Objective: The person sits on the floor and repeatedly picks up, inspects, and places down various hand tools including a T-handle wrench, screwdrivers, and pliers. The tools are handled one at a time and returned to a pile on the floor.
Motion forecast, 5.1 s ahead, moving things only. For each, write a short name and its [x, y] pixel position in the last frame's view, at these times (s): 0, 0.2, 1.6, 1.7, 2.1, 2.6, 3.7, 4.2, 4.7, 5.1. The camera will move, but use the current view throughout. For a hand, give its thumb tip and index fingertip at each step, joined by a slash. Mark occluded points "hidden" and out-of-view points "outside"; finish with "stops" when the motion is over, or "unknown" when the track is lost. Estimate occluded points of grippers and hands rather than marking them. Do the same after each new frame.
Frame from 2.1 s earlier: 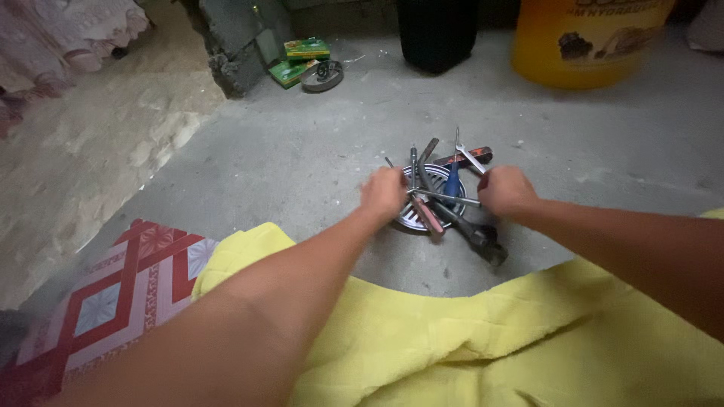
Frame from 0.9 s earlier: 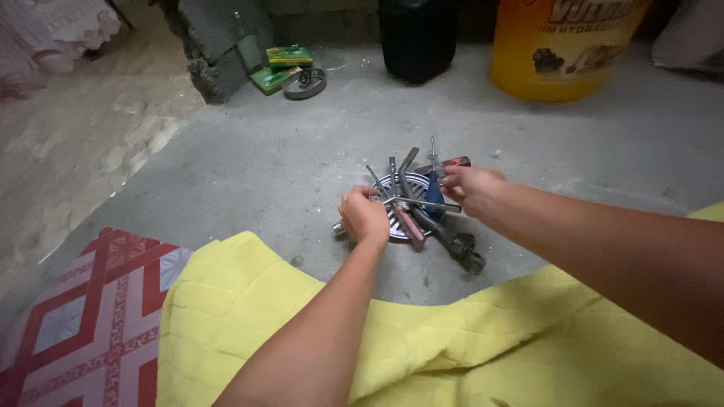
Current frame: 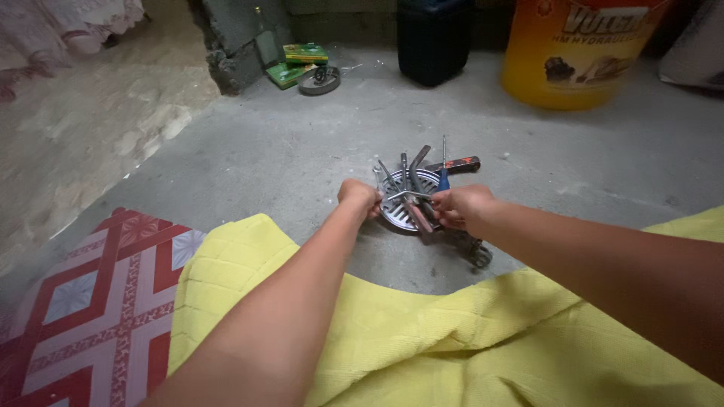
blue-handled screwdriver: [443, 175] [443, 175] [443, 175] [443, 175] [443, 175] [442, 169] [436, 185] [443, 175] [444, 187] [461, 185]
left hand: [382, 195]/[380, 199] [387, 200]/[383, 206] [387, 178]/[382, 177] [391, 184]/[384, 181] [398, 191]/[389, 190] [390, 188]/[386, 189] [402, 202]/[389, 195] [374, 194]/[372, 188] [364, 195]/[363, 193] [380, 191]/[379, 190]
right hand: [441, 205]/[432, 202] [451, 205]/[442, 199] [463, 172]/[462, 179] [450, 178]/[452, 183] [431, 186]/[433, 190] [427, 190]/[439, 195] [462, 192]/[461, 189] [473, 187]/[476, 194] [482, 196]/[479, 201] [508, 194]/[494, 195]

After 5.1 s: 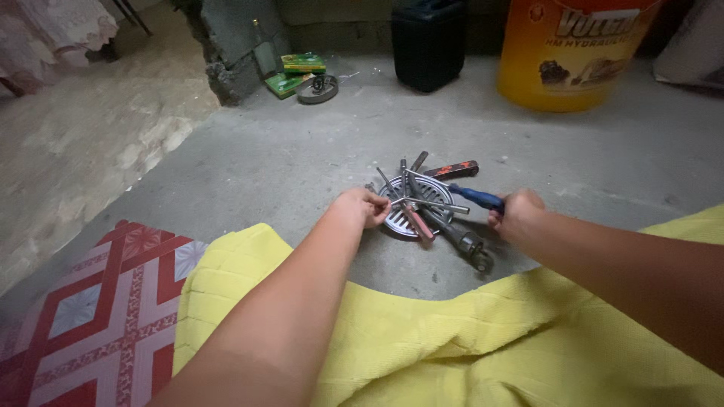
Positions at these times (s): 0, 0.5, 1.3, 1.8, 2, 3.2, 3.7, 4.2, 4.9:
silver open-end wrench: [372, 191] [385, 191] [396, 199] [422, 193] [427, 193] [445, 198] [439, 205] stops
Y-shaped chrome socket wrench: [404, 199] [404, 199] [404, 199] [404, 199] [404, 199] [404, 199] [407, 201] [389, 182] [366, 197]
blue-handled screwdriver: [463, 191] [464, 193] hidden hidden hidden [464, 216] stops
left hand: [383, 199]/[382, 198] [397, 211]/[394, 203] [408, 206]/[407, 206] [426, 198]/[426, 201] [432, 197]/[431, 200] [373, 214]/[374, 209] [373, 216]/[375, 216] [382, 212]/[379, 210] [392, 223]/[375, 227]
right hand: [511, 199]/[497, 200] [504, 194]/[496, 201] [462, 183]/[455, 180] [445, 206]/[445, 208] [447, 204]/[447, 210] [465, 191]/[461, 187] [458, 207]/[454, 200] [464, 206]/[461, 194] [424, 237]/[441, 228]

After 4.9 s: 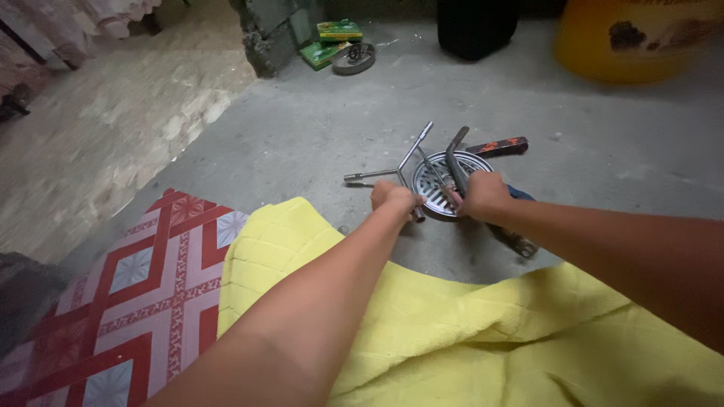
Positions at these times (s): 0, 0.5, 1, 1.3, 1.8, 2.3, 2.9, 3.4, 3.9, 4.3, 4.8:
Y-shaped chrome socket wrench: [399, 171] [407, 173] [421, 158] [435, 173] [417, 186] [418, 193] stops
blue-handled screwdriver: [509, 192] hidden hidden hidden hidden [495, 186] [502, 185] [471, 172] [455, 179] [462, 192] [462, 192]
red-handled screwdriver: [445, 189] [448, 185] [449, 185] [449, 185] [449, 185] [444, 180] [444, 175] [434, 166] [438, 173] [438, 180] [438, 181]
left hand: [424, 199]/[406, 201] [438, 193]/[420, 194] [397, 188]/[394, 188] [392, 183]/[393, 184] [401, 168]/[400, 170] [461, 199]/[434, 189] [447, 189]/[439, 187] [442, 183]/[431, 183] [442, 184]/[433, 186] [435, 180]/[430, 180] [446, 186]/[420, 186]
right hand: [457, 214]/[476, 206] [457, 202]/[467, 213] [497, 158]/[481, 165] [485, 171]/[475, 170] [457, 212]/[466, 209] [509, 198]/[512, 183] [510, 200]/[521, 202] [479, 186]/[487, 191] [467, 188]/[471, 189] [494, 189]/[493, 185] [481, 202]/[492, 205]

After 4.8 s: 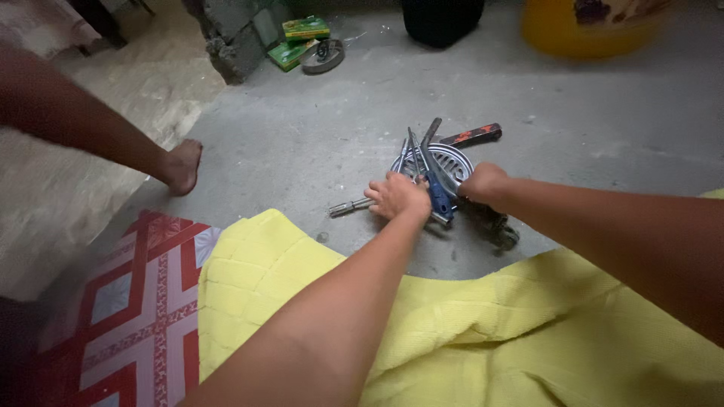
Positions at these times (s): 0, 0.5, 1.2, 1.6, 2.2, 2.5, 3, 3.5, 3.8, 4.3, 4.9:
silver open-end wrench: [448, 181] [447, 176] [452, 178] [449, 180] [453, 185] [446, 182] [452, 182] [450, 183] [454, 183] [460, 182] [465, 166]
right hand: [460, 193]/[472, 194] [457, 190]/[457, 189] [464, 189]/[461, 186] [462, 194]/[458, 187] [458, 190]/[472, 187] [455, 189]/[466, 185] [464, 187]/[472, 189] [462, 191]/[460, 189] [459, 188]/[466, 186] [478, 180]/[486, 183] [478, 169]/[479, 174]

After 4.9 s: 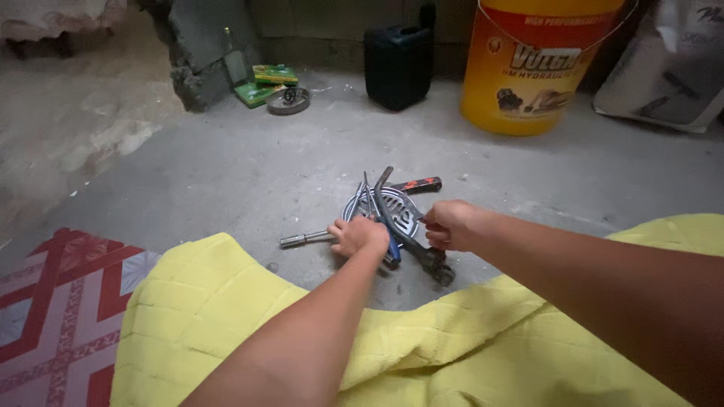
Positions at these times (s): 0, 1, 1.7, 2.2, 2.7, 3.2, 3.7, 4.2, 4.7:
silver open-end wrench: [416, 213] [415, 218] hidden hidden [368, 207] [395, 206] [414, 220] [403, 225] [403, 225]
left hand: [372, 218]/[363, 224] [385, 222]/[379, 220] [364, 215]/[369, 220] [370, 220]/[375, 225] [379, 220]/[377, 224] [408, 220]/[405, 220] [356, 213]/[355, 216] [367, 220]/[354, 213] [397, 242]/[375, 233]
right hand: [426, 217]/[427, 221] [425, 222]/[428, 225] [430, 258]/[425, 242] [434, 263]/[425, 251] [430, 258]/[433, 252] [414, 228]/[416, 237] [428, 224]/[424, 230] [419, 235]/[417, 240] [415, 251]/[411, 247]

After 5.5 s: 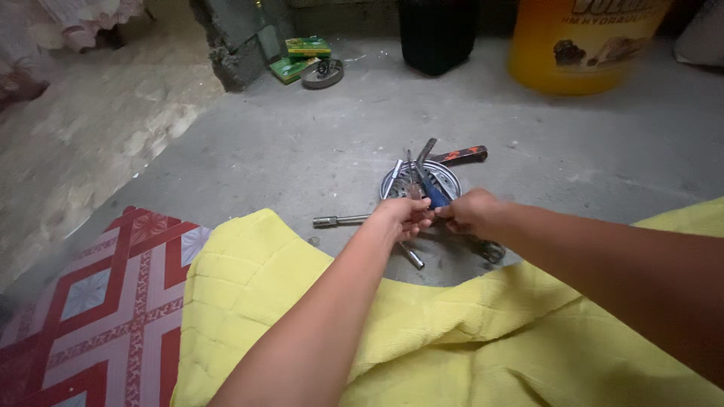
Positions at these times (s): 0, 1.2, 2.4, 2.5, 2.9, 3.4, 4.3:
blue-handled screwdriver: [429, 187] [441, 194] [469, 142] [466, 151] [462, 154] [408, 165] [361, 176]
red-handled screwdriver: [414, 192] [415, 192] [408, 190] [406, 190] [388, 176] [378, 192] [349, 187]
left hand: [429, 202]/[429, 211] [375, 206]/[376, 207] [415, 185]/[416, 187] [414, 180]/[416, 179] [390, 193]/[395, 180] [385, 167]/[389, 181] [364, 172]/[360, 188]
right hand: [436, 210]/[445, 215] [452, 216]/[458, 217] [484, 163]/[480, 174] [479, 165]/[472, 172] [469, 178]/[466, 183] [424, 194]/[421, 195] [409, 235]/[416, 239]

